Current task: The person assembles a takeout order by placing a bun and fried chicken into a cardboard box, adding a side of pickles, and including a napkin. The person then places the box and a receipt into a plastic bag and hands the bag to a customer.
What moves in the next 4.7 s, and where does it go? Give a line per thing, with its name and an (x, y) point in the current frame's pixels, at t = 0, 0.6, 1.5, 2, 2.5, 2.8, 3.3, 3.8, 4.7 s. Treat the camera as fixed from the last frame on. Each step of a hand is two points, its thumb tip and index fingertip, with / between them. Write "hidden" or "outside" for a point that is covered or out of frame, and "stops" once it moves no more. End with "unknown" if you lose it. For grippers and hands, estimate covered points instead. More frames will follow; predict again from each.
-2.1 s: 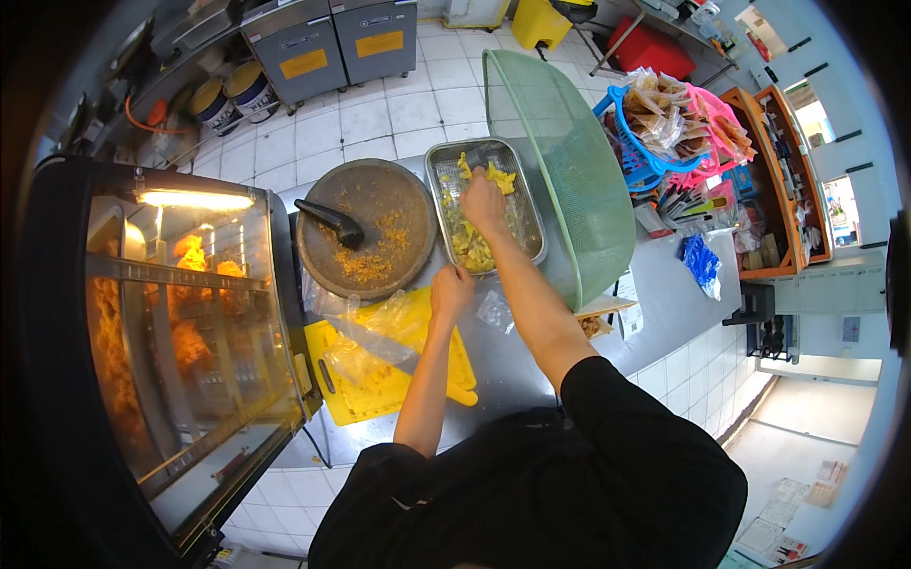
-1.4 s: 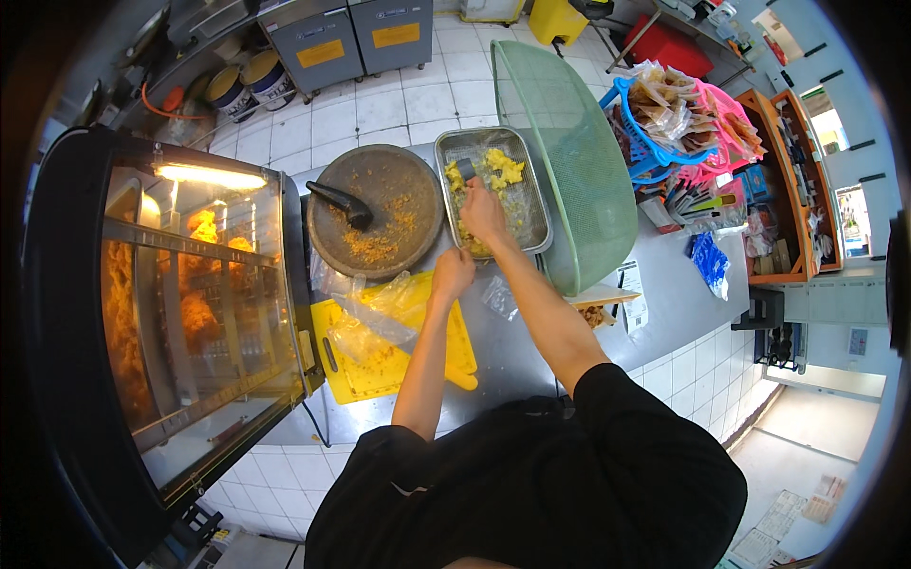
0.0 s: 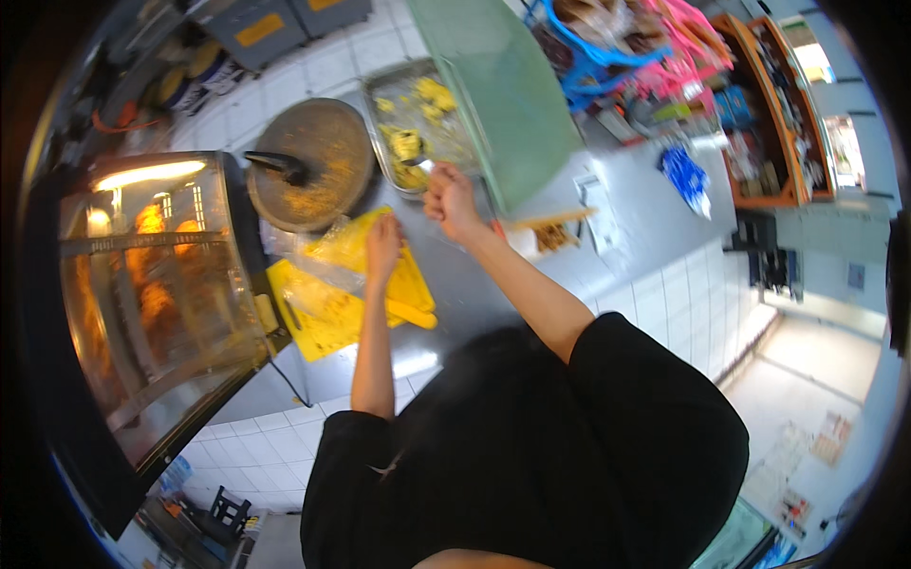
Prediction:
metal serving spoon: (419, 159) (561, 241) (544, 236) (533, 257) (545, 253) (455, 202) (422, 110) (380, 95) (387, 96)
left hand: (391, 215)/(400, 228) (528, 280)/(527, 258) (522, 295)/(519, 266) (518, 294)/(521, 271) (502, 289)/(509, 276) (407, 216)/(418, 222) (405, 187)/(408, 199) stops
right hand: (434, 171)/(433, 171) (573, 257)/(568, 255) (558, 263)/(555, 254) (557, 275)/(552, 267) (561, 280)/(556, 272) (479, 226)/(475, 212) (415, 137)/(427, 127) (384, 95)/(384, 98) (393, 96)/(389, 98)

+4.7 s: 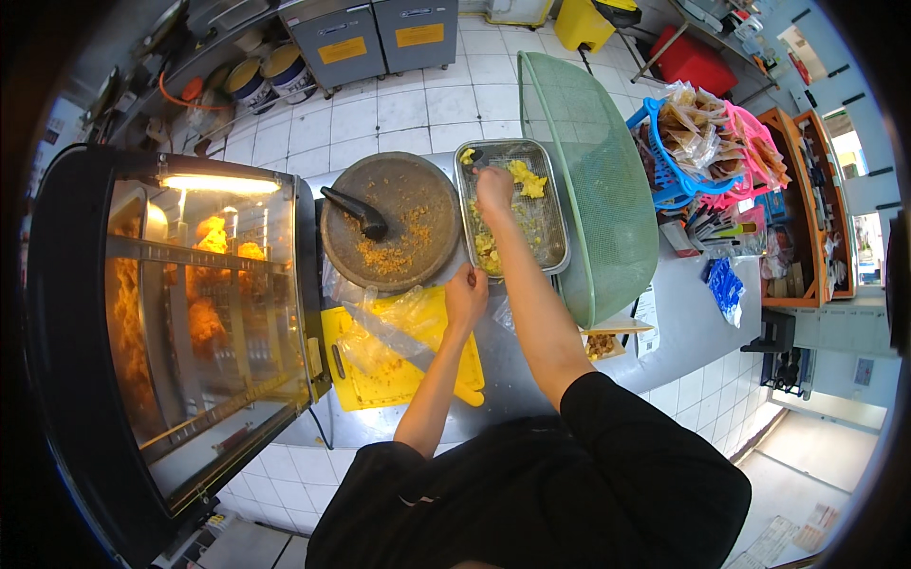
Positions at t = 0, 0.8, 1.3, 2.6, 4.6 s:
metal serving spoon: (474, 166) (529, 352) (581, 352) (501, 240) hidden
left hand: (479, 269)/(475, 281) (444, 328)/(445, 328) (553, 390)/(561, 363) (524, 324)/(522, 317) (488, 344)/(480, 339)
right hand: (481, 169)/(475, 168) (551, 374)/(540, 370) (594, 377)/(592, 362) (495, 266)/(486, 274) (737, 244)/(733, 240)

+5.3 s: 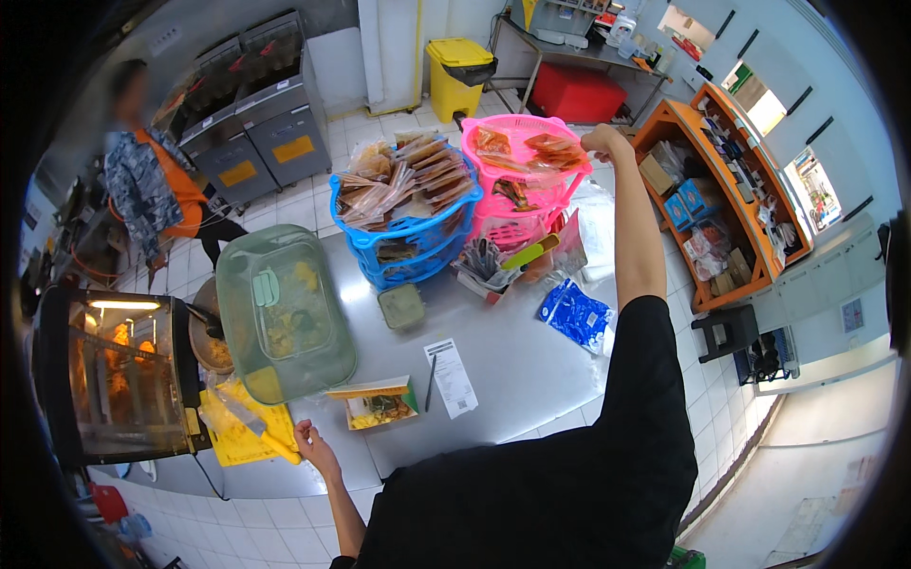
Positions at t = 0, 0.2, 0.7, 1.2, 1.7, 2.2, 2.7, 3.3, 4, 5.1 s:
cardboard takeout box: (377, 403) (377, 403) (377, 403) (377, 403) (377, 403) (377, 403) (377, 403) (377, 403) (377, 403) (392, 439)
red sauce packet: (567, 149) (569, 156) (597, 156) (605, 156) (577, 148) (577, 145) (587, 155) (591, 211) (385, 406) (391, 425)
left hand: (311, 429)/(308, 423) (314, 432)/(311, 426) (307, 425)/(304, 419) (305, 408)/(304, 402) (305, 429)/(303, 423) (309, 416)/(308, 410) (306, 422)/(306, 417) (305, 429)/(305, 426) (348, 391)/(349, 376) (372, 446)/(366, 444)
right hand: (583, 147)/(591, 149) (582, 160)/(589, 170) (619, 144)/(606, 147) (621, 142)/(609, 144) (596, 138)/(593, 143) (589, 130)/(587, 137) (601, 132)/(594, 143) (598, 197)/(585, 203) (402, 425)/(406, 427) (399, 430)/(399, 420)

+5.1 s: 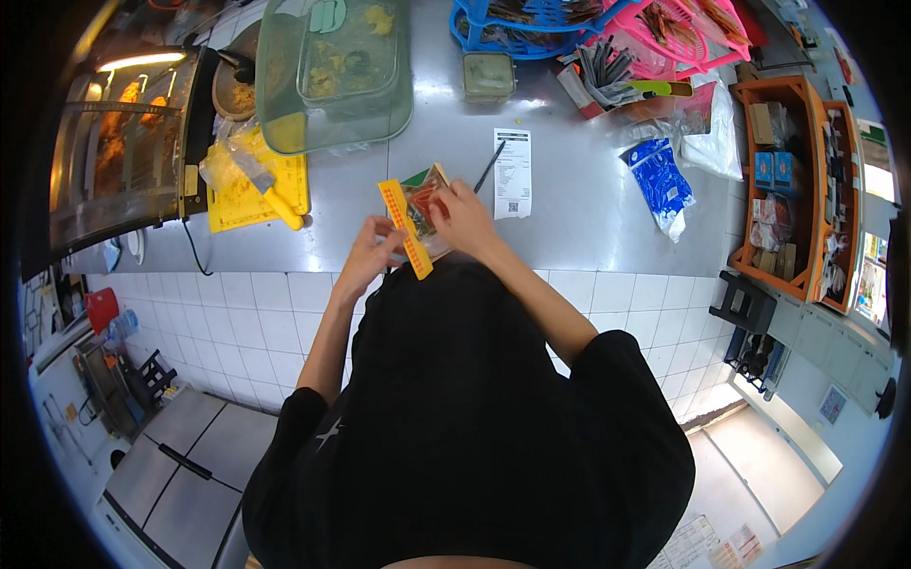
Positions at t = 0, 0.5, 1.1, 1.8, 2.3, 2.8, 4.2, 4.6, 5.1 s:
cardboard takeout box: (421, 219) (431, 227) (440, 248) (431, 234) (432, 231) (426, 233) (427, 236) (421, 215) (409, 203)
red sauce packet: (426, 203) (434, 211) (429, 235) hidden hidden hidden hidden hidden hidden
left hand: (395, 222)/(388, 219) (413, 211)/(416, 211) (407, 236)/(416, 249) (370, 203)/(396, 207) (379, 209)/(390, 210) (412, 207)/(414, 202) (414, 204)/(408, 198) (383, 239)/(380, 255) (429, 192)/(412, 164)
right hand: (431, 213)/(435, 201) (426, 246)/(435, 250) (477, 268)/(482, 231) (464, 218)/(472, 207) (456, 205)/(466, 197) (419, 213)/(429, 209) (419, 210)/(437, 204) (430, 194)/(452, 197) (466, 251)/(456, 247)

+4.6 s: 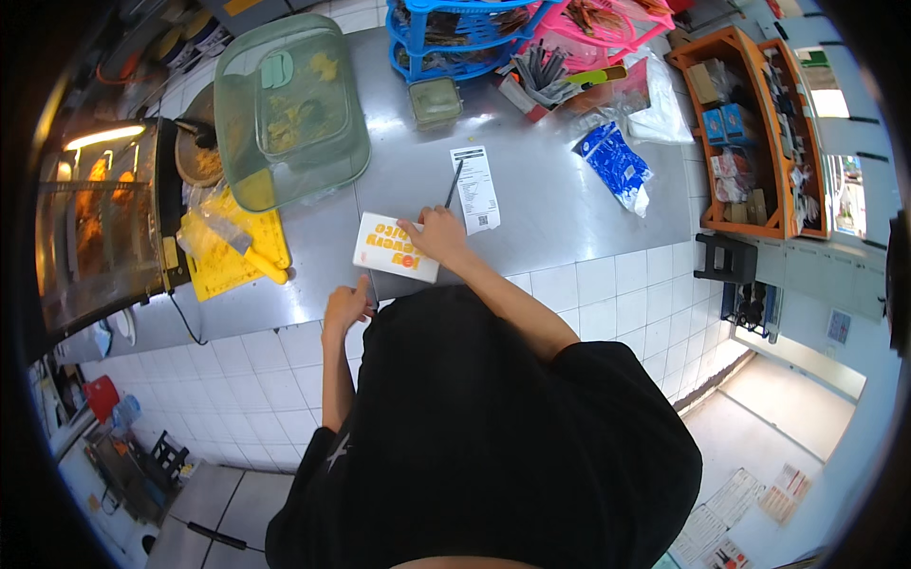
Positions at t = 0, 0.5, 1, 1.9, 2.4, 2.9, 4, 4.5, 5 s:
clear plastic bag: hidden hidden (634, 106) (692, 142) (654, 195) (555, 221) (489, 242) (474, 278) (482, 245)
left hand: (366, 278)/(366, 294) (400, 224)/(379, 201) (447, 218)/(443, 195) (543, 205)/(542, 200) (602, 186)/(610, 184) (442, 239)/(504, 236) (456, 266)/(451, 267) (455, 282)/(445, 290) (411, 255)/(397, 250)
right hand: (402, 225)/(423, 224) (448, 272)/(437, 270) (645, 123)/(638, 116) (715, 124)/(703, 126) (674, 200)/(647, 192) (654, 194)/(633, 208) (536, 225)/(544, 217) (504, 271)/(516, 273) (559, 211)/(570, 208)

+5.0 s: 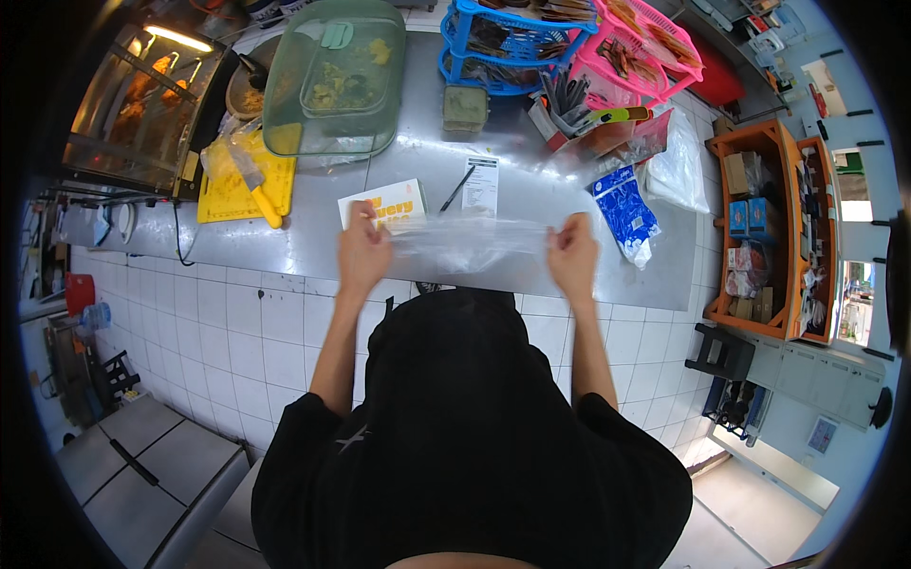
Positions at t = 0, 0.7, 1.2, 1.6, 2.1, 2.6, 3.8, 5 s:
cardboard takeout box: (384, 206) (384, 206) (384, 206) (384, 206) (384, 206) (384, 206) (408, 185) (498, 277)
clear plastic bag: (467, 240) (487, 263) (456, 245) (481, 272) (500, 268) (492, 261) (491, 264) (500, 267)
left hand: (398, 230)/(385, 220) (453, 226)/(467, 206) (426, 232)/(425, 217) (476, 281)/(482, 268) (472, 300)/(465, 272) (497, 294)/(507, 269) (450, 264)/(443, 258) (448, 224)/(444, 219)
right hand: (553, 231)/(565, 230) (550, 247)/(542, 220) (477, 267)/(482, 220) (479, 313)/(478, 255) (518, 285)/(525, 243) (520, 294)/(520, 253) (418, 220)/(395, 160) (499, 305)/(485, 259)

